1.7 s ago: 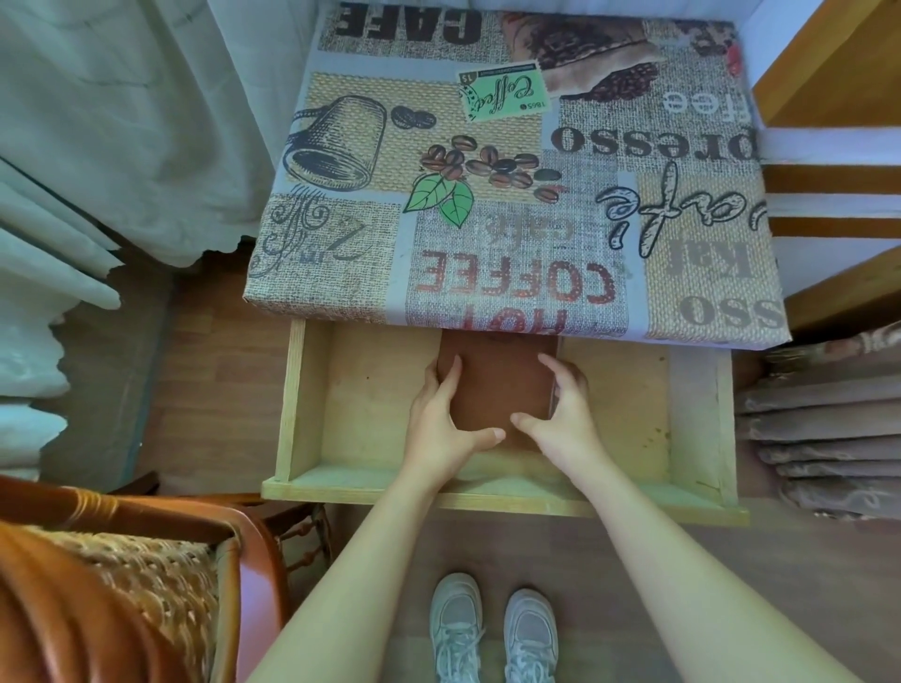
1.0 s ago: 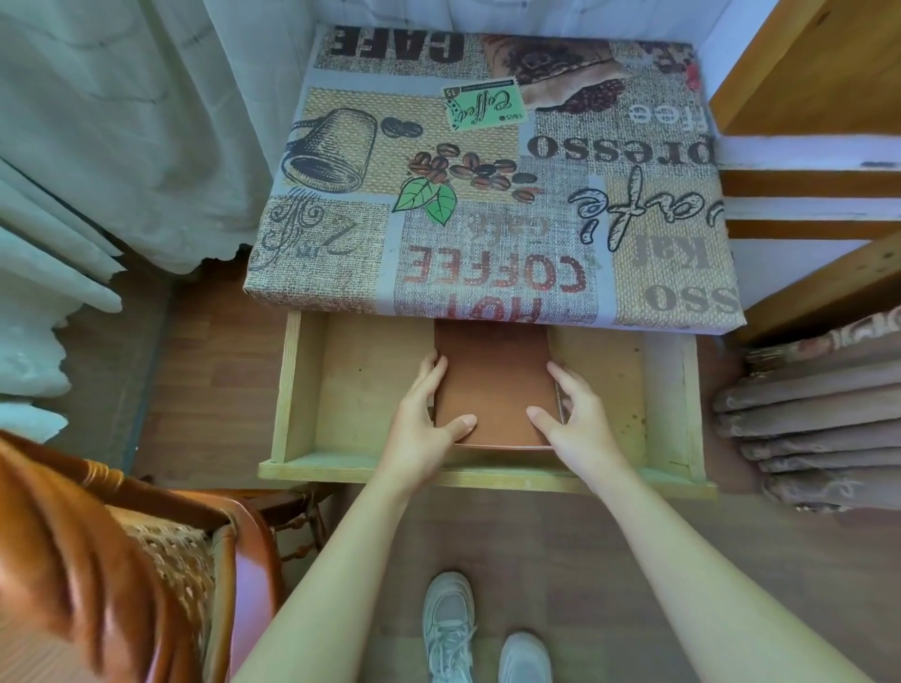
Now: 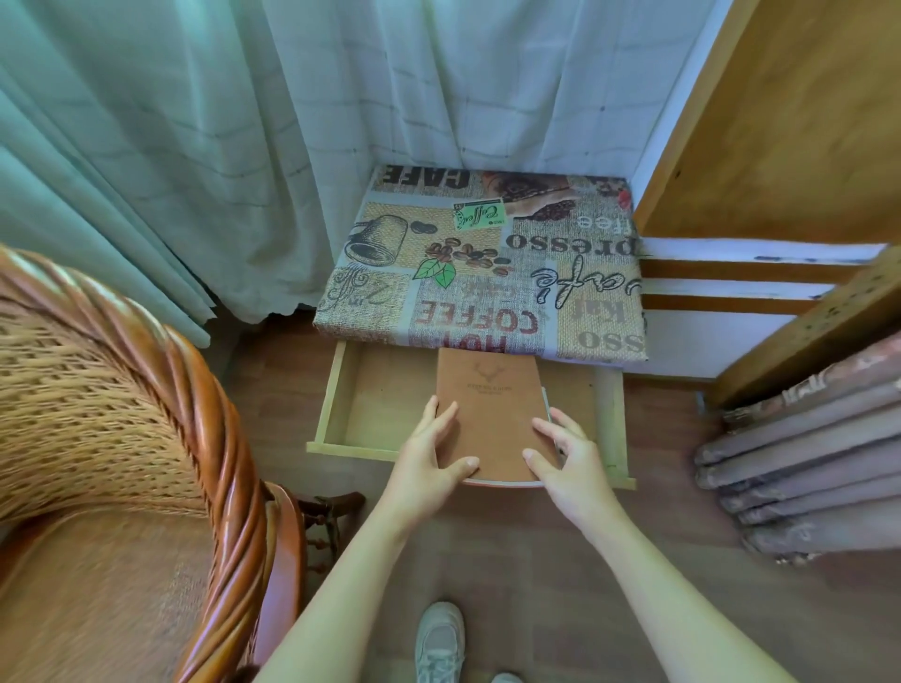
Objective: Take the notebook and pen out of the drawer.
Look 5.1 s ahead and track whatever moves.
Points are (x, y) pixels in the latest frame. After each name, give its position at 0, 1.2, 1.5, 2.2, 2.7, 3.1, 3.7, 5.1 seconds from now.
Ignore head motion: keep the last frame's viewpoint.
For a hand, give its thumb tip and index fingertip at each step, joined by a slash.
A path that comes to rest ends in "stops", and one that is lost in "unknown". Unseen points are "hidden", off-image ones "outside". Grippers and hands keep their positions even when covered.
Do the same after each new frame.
brown notebook: (490, 415) (482, 268) (482, 270) (486, 272) stops
light wooden drawer: (472, 413) (472, 413) (472, 413) (472, 413) (468, 412) (469, 414) (474, 383) hidden
left hand: (477, 463)/(454, 400) (471, 305)/(452, 265) (474, 305)/(457, 268) (472, 336)/(454, 301) (499, 461)/(478, 398) (494, 473)/(485, 415) (493, 395)/(477, 329) (485, 303)/(471, 284)
right hand: (525, 454)/(531, 422) (508, 299)/(516, 274) (505, 296)/(521, 275) (503, 328)/(518, 304) (486, 365)/(491, 322) (501, 370)/(489, 327) (489, 345)/(493, 320) (529, 302)/(521, 297)

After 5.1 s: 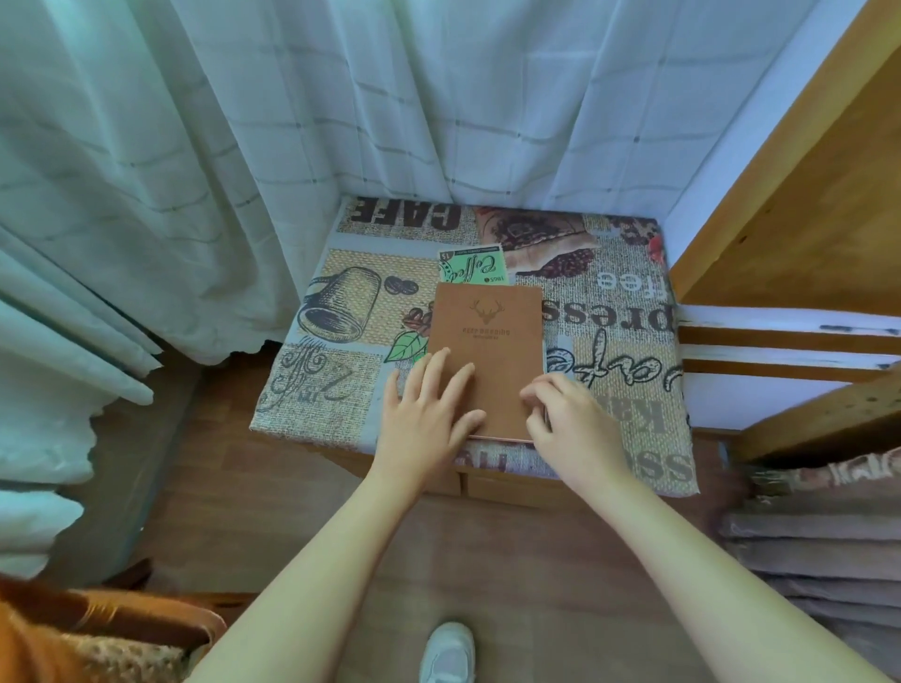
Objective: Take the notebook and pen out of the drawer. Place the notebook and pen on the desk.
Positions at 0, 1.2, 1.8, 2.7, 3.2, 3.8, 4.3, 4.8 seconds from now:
brown notebook: (486, 359) (489, 354) (461, 358) (471, 333) outside hidden hidden hidden
white pen: hidden (554, 430) (525, 421) (575, 361) outside hidden hidden hidden
left hand: (479, 407)/(461, 372) (470, 364)/(440, 323) (435, 371)/(413, 324) (438, 349)/(418, 290) (820, 129)/outside unknown
right hand: (537, 408)/(526, 398) (528, 374)/(550, 347) (530, 369)/(541, 354) (572, 334)/(568, 307) outside unknown

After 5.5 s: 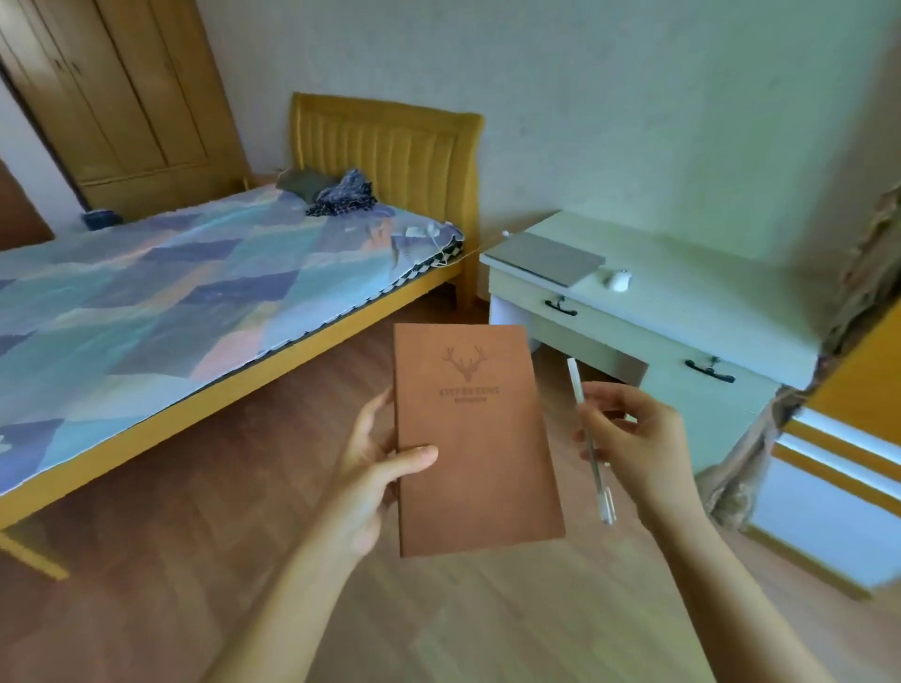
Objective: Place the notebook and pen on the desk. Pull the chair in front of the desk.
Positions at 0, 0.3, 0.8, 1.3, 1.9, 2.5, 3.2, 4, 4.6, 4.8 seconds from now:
brown notebook: (473, 434) (570, 329) (641, 263) (670, 267) (668, 298) stops
white pen: (590, 441) (657, 353) (703, 277) (709, 287) (703, 314) (698, 311) stops
left hand: (439, 463)/(406, 386) (544, 340)/(526, 297) (624, 265)/(614, 242) (657, 263)/(656, 250) (655, 289)/(650, 284) (653, 296)/(646, 288) (677, 253)/(678, 254) (707, 109)/(707, 113) (830, 170)/(853, 145) outside
right hand: (590, 410)/(579, 394) (656, 327)/(653, 314) (708, 259)/(707, 252) (718, 273)/(718, 268) (708, 308)/(704, 303) (704, 308)/(704, 303) (721, 260)/(719, 260) (748, 107)/(746, 106) (881, 157)/(888, 154) outside

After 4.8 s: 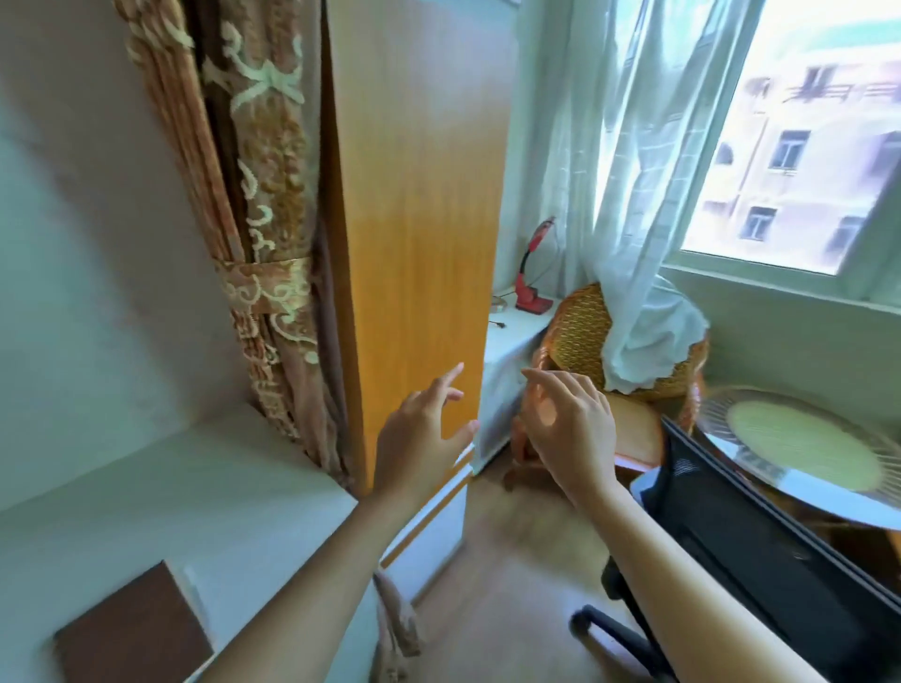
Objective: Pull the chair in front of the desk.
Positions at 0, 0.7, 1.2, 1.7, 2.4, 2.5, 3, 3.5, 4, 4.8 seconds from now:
black office chair: (767, 577) (767, 577) (755, 550) (745, 616) outside outside outside hidden hidden hidden
left hand: (479, 419)/(463, 361) (777, 518)/(782, 419) (726, 486)/(722, 468) (695, 540)/(684, 520) outside outside outside unknown
right hand: (528, 398)/(526, 374) (795, 533)/(842, 478) (761, 513)/(784, 481) (741, 574)/(738, 548) outside outside outside unknown

